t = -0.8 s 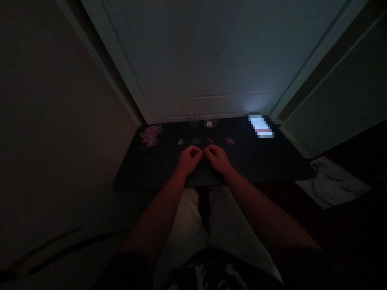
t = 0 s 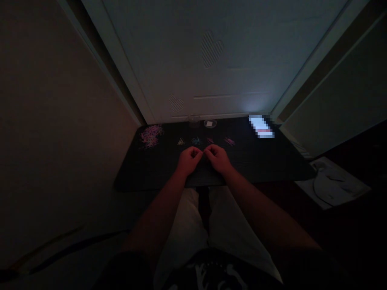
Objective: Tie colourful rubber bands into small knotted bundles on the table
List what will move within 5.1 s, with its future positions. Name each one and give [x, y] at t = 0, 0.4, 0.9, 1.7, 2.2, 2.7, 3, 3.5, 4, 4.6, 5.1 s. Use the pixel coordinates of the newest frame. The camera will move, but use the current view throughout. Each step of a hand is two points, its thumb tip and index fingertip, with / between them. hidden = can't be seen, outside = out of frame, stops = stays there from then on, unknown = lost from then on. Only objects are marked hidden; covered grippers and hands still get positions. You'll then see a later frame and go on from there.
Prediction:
pink rubber band bundle: [203, 151] [203, 151] [203, 152] [203, 152] [203, 152] [193, 147] [198, 149] stops
left hand: [202, 154]/[201, 155] [202, 153]/[200, 155] [202, 153]/[201, 155] [202, 153]/[201, 155] [202, 153]/[200, 155] [190, 147]/[190, 151] [196, 150]/[196, 152] [198, 152]/[198, 154] [201, 154]/[200, 156] [200, 152]/[199, 155] [198, 151]/[197, 154]
right hand: [205, 151]/[205, 154] [204, 152]/[205, 151] [204, 153]/[204, 153] [205, 151]/[206, 152] [205, 151]/[206, 152] [212, 145]/[213, 148] [206, 151]/[207, 147] [203, 153]/[203, 155] [202, 152]/[204, 160] [210, 146]/[209, 155] [213, 144]/[211, 153]

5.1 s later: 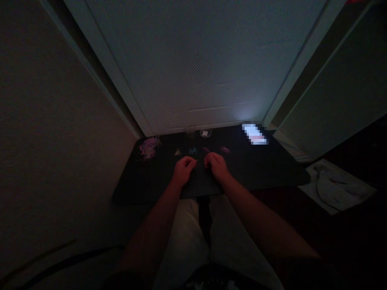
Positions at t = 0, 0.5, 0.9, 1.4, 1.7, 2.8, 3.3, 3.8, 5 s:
pink rubber band bundle: [197, 160] [178, 150] [180, 154] [171, 158] [159, 166] [161, 164] [198, 160] stops
left hand: [194, 161]/[194, 164] [177, 149]/[176, 151] [178, 153]/[176, 154] [169, 159]/[171, 159] [158, 169]/[155, 167] [159, 168]/[160, 166] [198, 163]/[194, 162] stops
right hand: [208, 153]/[208, 162] [211, 153]/[211, 161] [209, 153]/[208, 163] [207, 155]/[207, 164] [205, 157]/[206, 166] [202, 159]/[204, 168] [200, 164]/[200, 162] stops

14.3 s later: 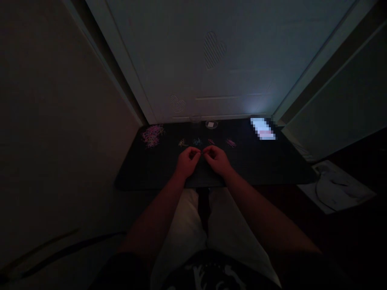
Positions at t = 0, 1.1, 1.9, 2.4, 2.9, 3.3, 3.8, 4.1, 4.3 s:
left hand: [200, 154]/[200, 153] [200, 153]/[199, 153] [200, 154]/[200, 155] [200, 154]/[200, 156] [198, 153]/[198, 155] [199, 153]/[198, 155] [193, 149]/[194, 152] [198, 152]/[199, 151] [198, 153]/[199, 153]

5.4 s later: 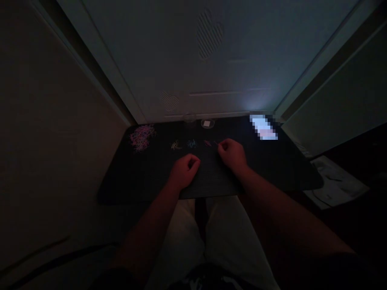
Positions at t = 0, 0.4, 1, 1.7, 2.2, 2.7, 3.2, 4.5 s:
pink rubber band bundle: [215, 144] [208, 144] stops
left hand: [199, 163]/[200, 163] [201, 166]/[202, 167] [202, 168]/[203, 169] [201, 165]/[202, 166] [202, 165]/[201, 166] [200, 165]/[201, 163] [201, 165]/[202, 164] [179, 158]/[179, 151]
right hand: [219, 146]/[219, 148] [213, 147]/[213, 148] [213, 146]/[213, 147] [212, 145]/[213, 146] [212, 146]/[213, 147] [211, 150]/[209, 145] [213, 148]/[212, 144] [214, 146]/[213, 147]

